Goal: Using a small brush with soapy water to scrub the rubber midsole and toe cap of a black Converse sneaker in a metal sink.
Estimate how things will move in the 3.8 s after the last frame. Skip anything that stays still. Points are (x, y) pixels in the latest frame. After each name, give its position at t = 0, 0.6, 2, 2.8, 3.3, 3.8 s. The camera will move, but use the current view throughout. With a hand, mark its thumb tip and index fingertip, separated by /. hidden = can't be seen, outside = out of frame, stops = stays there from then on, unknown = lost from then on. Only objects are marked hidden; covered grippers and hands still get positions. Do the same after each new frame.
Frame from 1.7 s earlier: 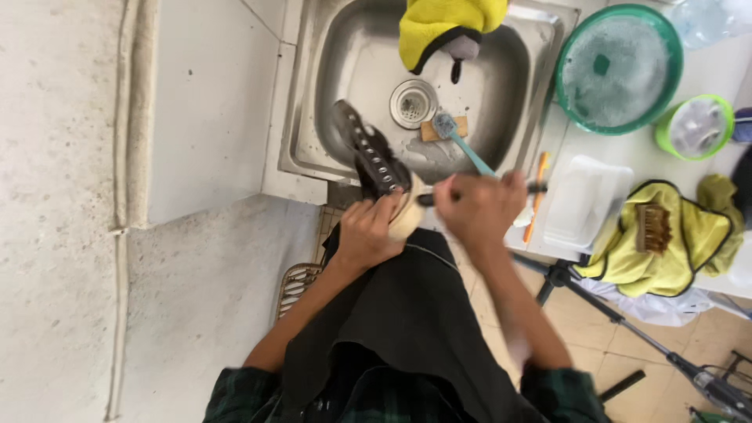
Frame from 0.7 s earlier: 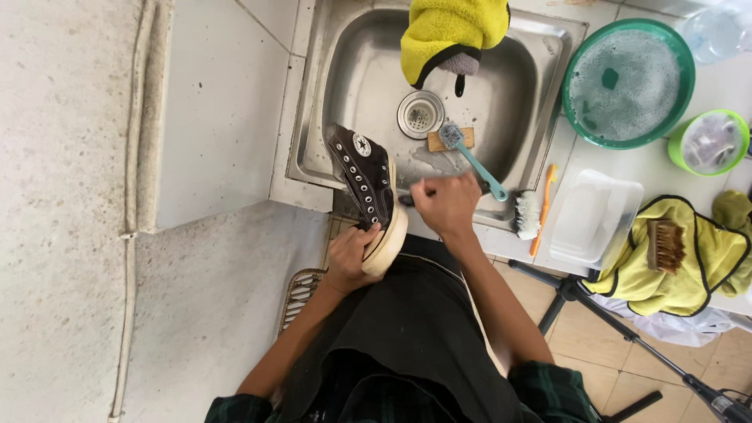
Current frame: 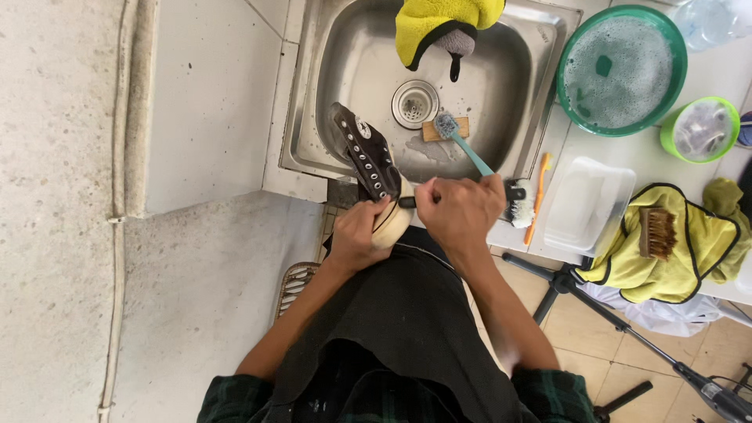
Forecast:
black Converse high-top sneaker: (374, 174) (384, 171) (342, 180) (355, 167) (375, 184) (362, 168)
small black brush: (462, 197) (476, 225) (395, 192) (426, 155) hidden hidden
left hand: (400, 222)/(388, 202) (409, 221)/(400, 202) (352, 238)/(331, 213) (383, 197)/(363, 165) (404, 239)/(384, 168) (391, 222)/(361, 154)
right hand: (436, 185)/(437, 206) (452, 206)/(448, 228) (389, 171)/(395, 195) (426, 163)/(425, 157) (391, 235)/(407, 144) (395, 93)/(426, 20)

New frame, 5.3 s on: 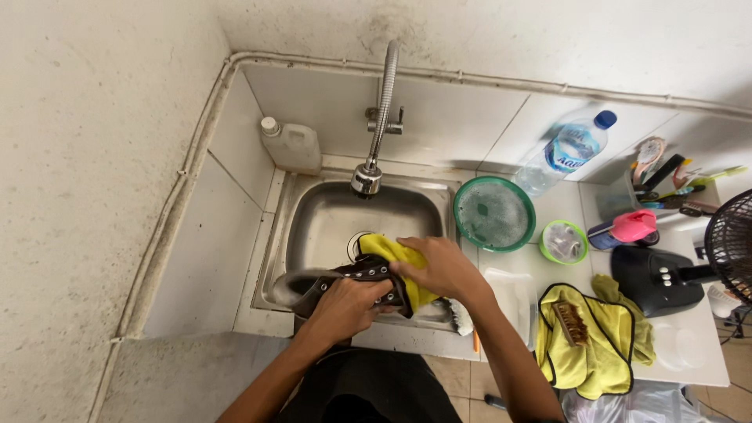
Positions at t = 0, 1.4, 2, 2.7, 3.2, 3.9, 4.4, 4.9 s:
black Converse high-top sneaker: (348, 288) (396, 219) (413, 227) (395, 240) (383, 242) (352, 286) (347, 301) (332, 299)
yellow and grey microfiber cloth: (399, 266) (429, 270) (408, 303) (417, 304) (406, 280) (420, 260) (403, 273) (379, 69)
left hand: (384, 310)/(386, 298) (404, 209)/(386, 191) (429, 222)/(427, 196) (402, 247)/(398, 223) (380, 245)/(382, 217) (379, 285)/(380, 263) (384, 306)/(380, 276) (367, 326)/(364, 291)
right hand: (394, 265)/(395, 243) (400, 301)/(403, 277) (394, 292)/(395, 292) (419, 276)/(393, 267) (419, 248)/(395, 244) (403, 233)/(400, 262) (416, 237)/(408, 260) (349, 81)/(353, 62)

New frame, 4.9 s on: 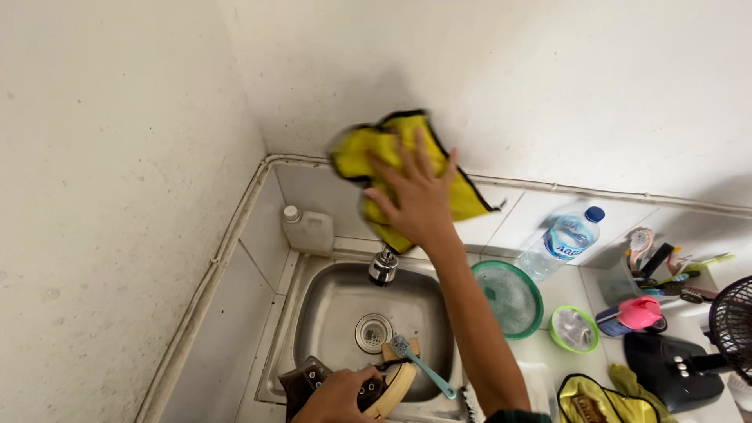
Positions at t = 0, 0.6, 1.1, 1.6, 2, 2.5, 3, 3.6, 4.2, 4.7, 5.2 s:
black Converse high-top sneaker: (350, 390) (341, 388) (339, 385) (343, 382) (355, 375) (360, 378) (368, 377) outside (327, 417) outside outside
yellow and grey microfiber cloth: (402, 179) (399, 204) stops
teal-handled scrub brush: (424, 367) (424, 367) (416, 353) (403, 357) (432, 347) (444, 354) (443, 330) (424, 261) (377, 350) (367, 333) (366, 328)
left hand: (388, 422)/(382, 381) (372, 388)/(352, 362) outside/(352, 372) outside/(361, 369) outside/(366, 366) outside/(371, 374) (388, 418)/(371, 372) outside outside/(343, 409) outside/(344, 415) outside/(349, 414)
right hand: (380, 192)/(381, 174) (392, 329)/(387, 329) (403, 354)/(403, 333) (415, 333)/(398, 340) (433, 334)/(431, 338) (439, 327)/(437, 330) (443, 307)/(437, 316) (432, 236)/(424, 235) (358, 310)/(354, 331) (374, 282)/(359, 312) (374, 279)/(361, 299)

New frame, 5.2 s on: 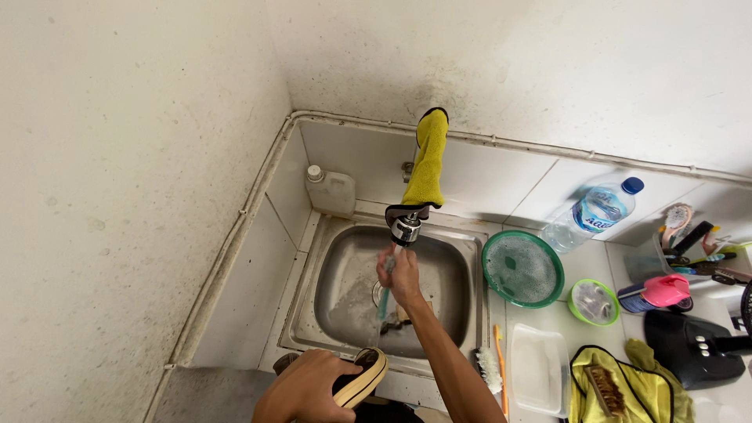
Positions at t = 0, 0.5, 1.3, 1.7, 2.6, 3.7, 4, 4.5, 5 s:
black Converse high-top sneaker: (343, 381) (350, 373) (357, 378) (358, 379) (349, 384) (344, 385) (338, 369) (337, 370) (322, 334)
teal-handled scrub brush: (385, 288) (395, 276) (447, 322) (463, 318) (511, 284) stops
wooden block brush: (409, 313) (409, 313) (409, 313) (409, 313) hidden (384, 289) (385, 285) (382, 278) (384, 285)
left hand: (348, 414)/(365, 367) (358, 404)/(372, 365) (378, 409)/(370, 383) (374, 414)/(380, 366) (369, 410)/(373, 362) (357, 417)/(349, 394) (344, 412)/(351, 374) (346, 418)/(352, 372) (341, 378)/(335, 335)
right hand: (394, 242)/(380, 262) (380, 252)/(383, 268) (403, 319)/(402, 303) (427, 285)/(430, 273) (399, 322)/(393, 302) (372, 272)/(372, 258) (393, 254)/(379, 258) (393, 249)/(386, 249) (391, 253)/(385, 268)

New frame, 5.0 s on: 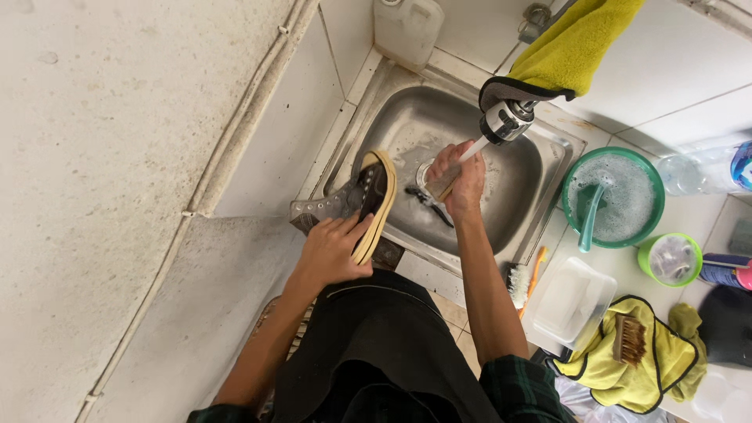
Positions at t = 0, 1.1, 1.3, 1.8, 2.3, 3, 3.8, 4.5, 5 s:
black Converse high-top sneaker: (361, 211) (360, 199) (359, 198) (362, 198) (362, 195) (337, 213) (341, 219) (358, 212) (363, 213)
small black brush: (431, 204) (431, 204) (431, 204) (431, 204) (431, 204) hidden hidden (428, 204) (449, 197)
wooden block brush: (445, 179) (452, 172) (449, 172) (470, 167) (467, 215) (411, 183) (353, 101) stops
left hand: (371, 261)/(374, 217) (376, 253)/(371, 209) (376, 253)/(370, 208) (377, 254)/(370, 208) (375, 258)/(367, 202) (346, 270)/(343, 221) (334, 279)/(349, 231) (360, 264)/(366, 216) (360, 267)/(369, 219)
right hand: (469, 142)/(455, 158) (469, 136)/(456, 152) (466, 142)/(452, 156) (463, 153)/(462, 155) (447, 213)/(466, 201) (400, 198)/(418, 195) (353, 106)/(366, 90) (425, 203)/(424, 200) (444, 197)/(446, 195)

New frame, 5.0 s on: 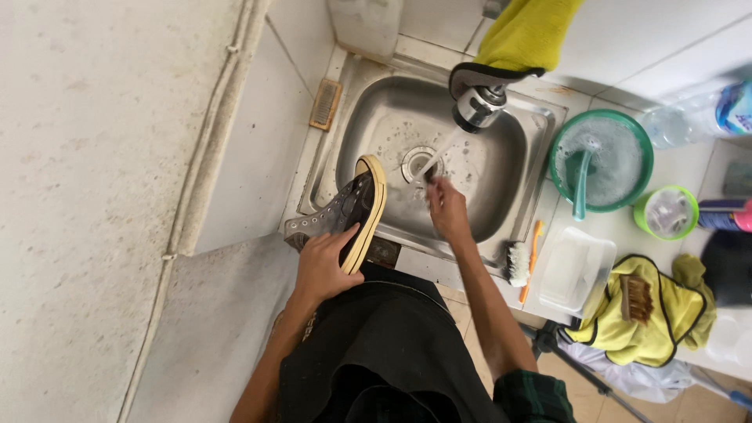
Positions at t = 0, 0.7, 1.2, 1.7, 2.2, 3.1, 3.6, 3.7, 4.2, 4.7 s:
black Converse high-top sneaker: (350, 219) (417, 245) (421, 244) (422, 245) (422, 246) (418, 236) (411, 229) (409, 233) (401, 233) (399, 224)
small black brush: (435, 188) (564, 204) (568, 209) (571, 234) stops
teal-handled scrub brush: (582, 182) (582, 182) (582, 182) (582, 182) (582, 182) (588, 165) (615, 188) (607, 193) (610, 204) (469, 246)
left hand: (356, 273)/(358, 223) (383, 293)/(419, 263) (388, 292)/(426, 261) (394, 294)/(430, 259) (405, 293)/(433, 258) (414, 297)/(422, 238) (419, 281)/(406, 247) (416, 278)/(404, 245) (418, 268)/(398, 231) (415, 265)/(405, 230)
right hand: (431, 186)/(432, 184) (537, 216)/(547, 205) (541, 222)/(542, 218) (494, 139)/(487, 141) (512, 64)/(502, 65) (580, 172)/(596, 155) (601, 158)/(607, 142) (602, 159)/(610, 145) (606, 165)/(616, 157) (424, 255)/(423, 240)

